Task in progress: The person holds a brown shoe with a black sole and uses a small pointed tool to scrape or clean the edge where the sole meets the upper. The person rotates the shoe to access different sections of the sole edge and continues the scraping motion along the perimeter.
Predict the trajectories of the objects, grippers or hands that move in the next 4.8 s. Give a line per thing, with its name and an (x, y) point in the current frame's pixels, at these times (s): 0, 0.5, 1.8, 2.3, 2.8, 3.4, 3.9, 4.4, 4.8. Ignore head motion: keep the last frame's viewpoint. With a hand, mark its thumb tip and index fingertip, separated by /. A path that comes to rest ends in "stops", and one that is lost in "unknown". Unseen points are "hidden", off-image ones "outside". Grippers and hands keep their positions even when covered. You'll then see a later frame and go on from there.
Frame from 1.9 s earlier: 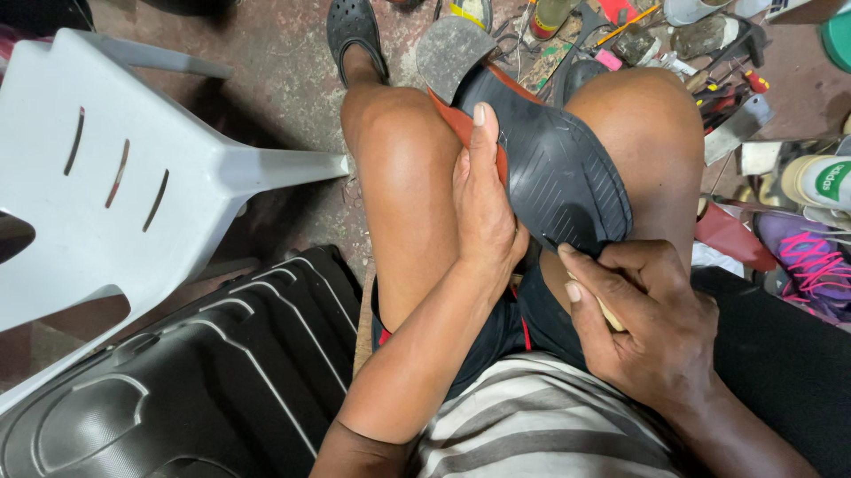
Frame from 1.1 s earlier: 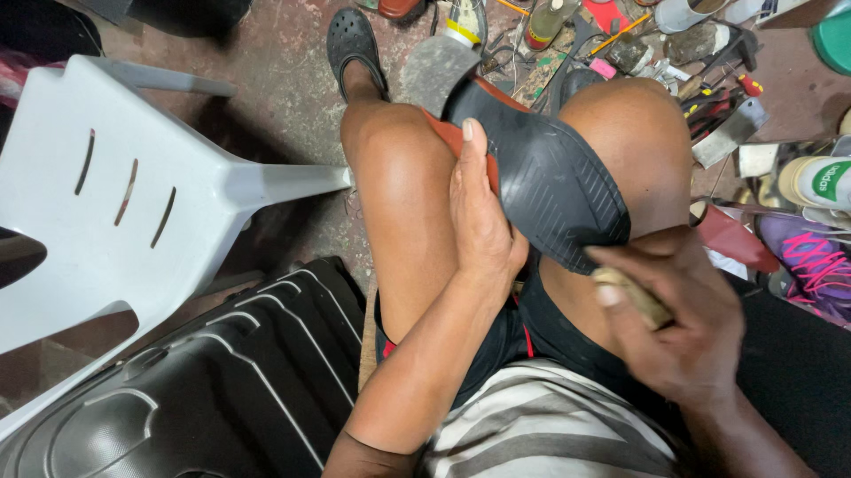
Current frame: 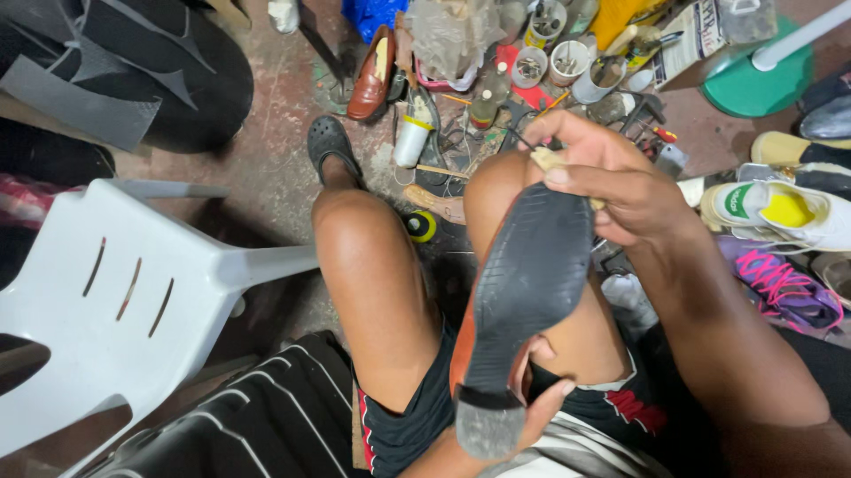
brown heeled shoe with black sole: (519, 303) (501, 277) (412, 328) (399, 329) (395, 331) (391, 337) (393, 335) (395, 356) (390, 361)
small pointed tool with wooden handle: (553, 166) (520, 157) (468, 314) (438, 327) (442, 339) (448, 351) (455, 351) (463, 329) (456, 322)
left hand: (568, 380)/(542, 330) (471, 330)/(452, 328) (382, 317)/(378, 294) (399, 325)/(389, 307) (399, 328)/(387, 310) (401, 342)/(385, 316) (395, 348)/(383, 318) (316, 358)/(351, 303) (307, 335)/(339, 300)
right hand: (559, 173)/(529, 143) (517, 179)/(492, 149) (458, 317)/(445, 290) (432, 329)/(411, 299) (435, 338)/(416, 310) (440, 350)/(421, 321) (444, 352)/(425, 317) (459, 342)/(445, 317) (452, 336)/(441, 310)

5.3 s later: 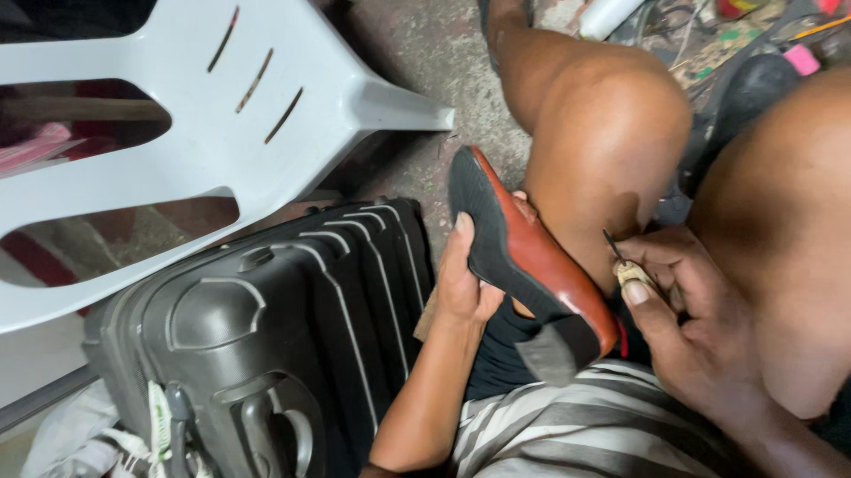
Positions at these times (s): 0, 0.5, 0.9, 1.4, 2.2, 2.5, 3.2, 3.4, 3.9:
brown heeled shoe with black sole: (524, 266) (545, 278) (541, 277) (539, 272) (540, 261) (541, 260) (536, 259) stops
small pointed tool with wooden handle: (632, 275) (639, 340) (615, 331) (601, 321) (598, 314) (593, 310) (588, 303) stops
left hand: (459, 217)/(505, 198) (526, 267)/(517, 219) (516, 266)/(502, 218) (516, 263)/(508, 217) (555, 274)/(526, 229) (557, 276)/(533, 231) (556, 277)/(540, 251) stops
right hand: (631, 283)/(623, 252) (616, 330)/(619, 288) (602, 324)/(601, 283) (596, 330)/(595, 282) (593, 322)/(592, 269) (593, 316)/(590, 270) (589, 302)/(584, 259) stops

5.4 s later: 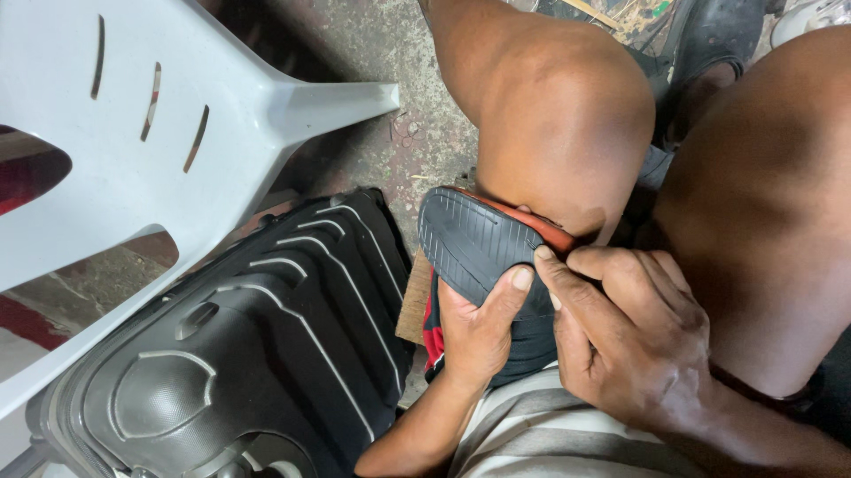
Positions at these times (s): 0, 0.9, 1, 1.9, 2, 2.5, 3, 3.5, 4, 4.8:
brown heeled shoe with black sole: (503, 255) (511, 268) (512, 266) (509, 260) (511, 259) (519, 263) (662, 263) (735, 255) (757, 241) (760, 229)
small pointed tool with wooden handle: (560, 295) (584, 319) (580, 317) (568, 303) (570, 302) (605, 298) (749, 332) (821, 321) (841, 301) outside
left hand: (526, 272)/(512, 236) (517, 279)/(500, 221) (520, 272)/(507, 220) (532, 274)/(524, 232) (531, 275)/(523, 232) (526, 266)/(528, 219) (665, 252)/(670, 203) (752, 229)/(751, 189) (775, 224)/(767, 193) (773, 229)/(772, 198)
right hand: (563, 287)/(549, 250) (582, 314)/(563, 270) (579, 311)/(561, 271) (573, 290)/(558, 255) (574, 292)/(558, 256) (593, 288)/(571, 255) (742, 318)/(746, 277) (810, 312)/(826, 263) (827, 296)/(844, 250) (837, 274)/outside

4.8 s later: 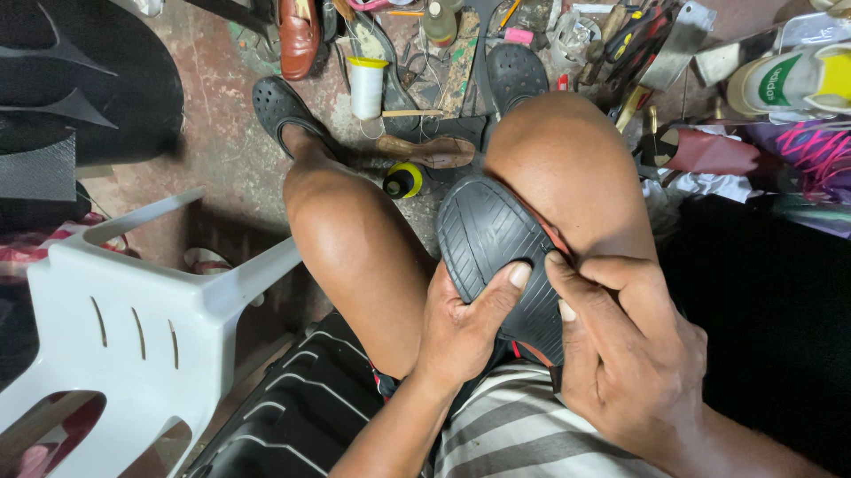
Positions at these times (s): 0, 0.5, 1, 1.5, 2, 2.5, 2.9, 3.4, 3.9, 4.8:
brown heeled shoe with black sole: (517, 276) (513, 310) (507, 297) (513, 292) (511, 287) (508, 300) (504, 295) (506, 293) (498, 307) (495, 311)
small pointed tool with wooden handle: (573, 305) (589, 329) (568, 336) (570, 334) (565, 325) (571, 338) (563, 333) (562, 336) (592, 336) (543, 298)
left hand: (521, 275)/(519, 246) (502, 288)/(512, 248) (499, 274)/(502, 241) (517, 280)/(517, 250) (512, 278)/(517, 245) (495, 276)/(504, 244) (501, 277)/(504, 244) (511, 280)/(512, 249) (488, 284)/(502, 250) (482, 284)/(486, 251)
right hand: (564, 301)/(555, 263) (595, 324)/(563, 292) (564, 330)/(549, 290) (560, 318)/(546, 280) (555, 312)/(543, 274) (563, 335)/(547, 288) (556, 328)/(544, 285) (552, 319)/(538, 280) (585, 330)/(557, 286) (535, 289)/(527, 267)

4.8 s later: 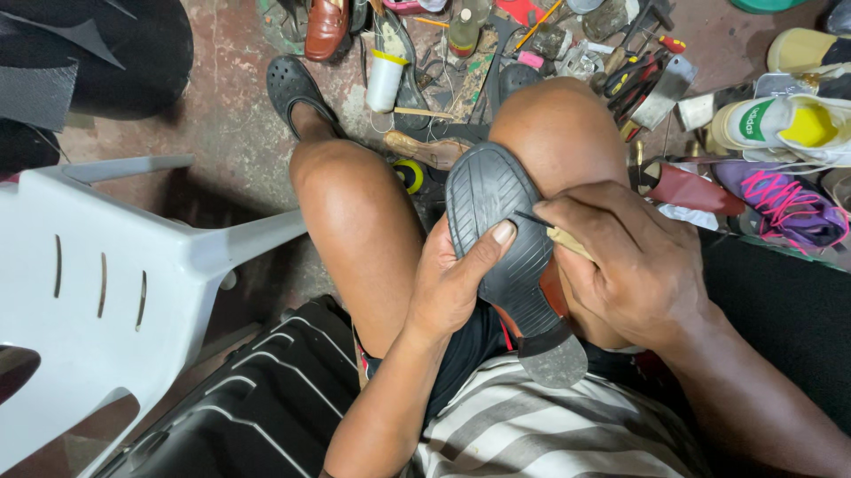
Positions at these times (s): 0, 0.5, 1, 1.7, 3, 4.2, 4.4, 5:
small pointed tool with wooden handle: (565, 239) (616, 227) (619, 241) (532, 238) (602, 235) (590, 292) (587, 292) (581, 297)
left hand: (503, 231)/(507, 205) (500, 231)/(509, 198) (502, 242)/(513, 202) (509, 240)/(506, 208) (512, 246)/(512, 206) (497, 237)/(500, 204) stops
right hand: (555, 235)/(556, 205) (581, 229)/(584, 187) (564, 233)/(588, 208) (555, 260)/(530, 201) (564, 259)/(564, 210) (570, 289)/(573, 243) (566, 292)/(570, 244) (559, 297)/(561, 256)

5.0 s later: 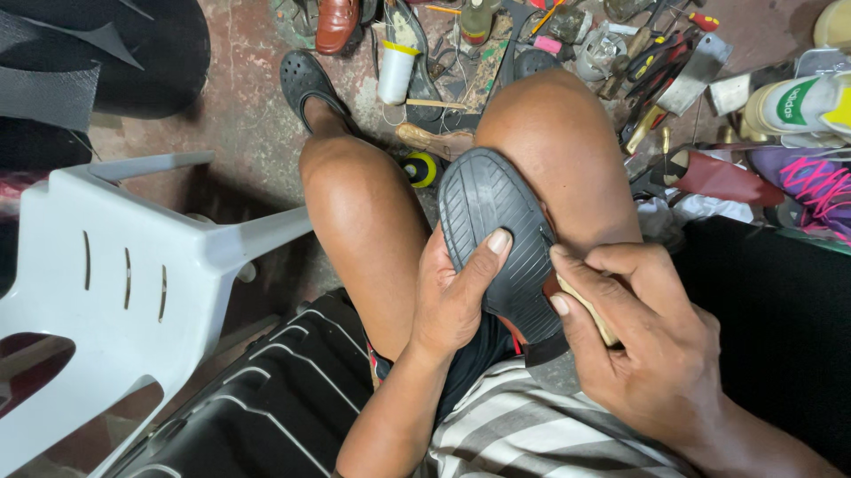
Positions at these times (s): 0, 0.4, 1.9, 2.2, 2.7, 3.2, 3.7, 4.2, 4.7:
small pointed tool with wooden handle: (581, 300) (583, 297) (602, 283) (600, 289) (590, 298) (580, 286) (573, 282) (587, 292) (577, 288)
left hand: (501, 239)/(503, 203) (502, 237)/(505, 203) (508, 240)/(515, 210) (508, 237)/(512, 208) (513, 240)/(517, 210) (517, 240)/(516, 213) (513, 240)/(520, 215) (504, 237)/(518, 205) (504, 232)/(510, 199)
right hand: (559, 299)/(560, 257) (561, 294)/(565, 251) (585, 286)/(579, 241) (584, 288)/(578, 242) (569, 284)/(568, 245) (559, 269)/(558, 233) (552, 267)/(549, 226) (571, 287)/(561, 244) (564, 284)/(557, 236)

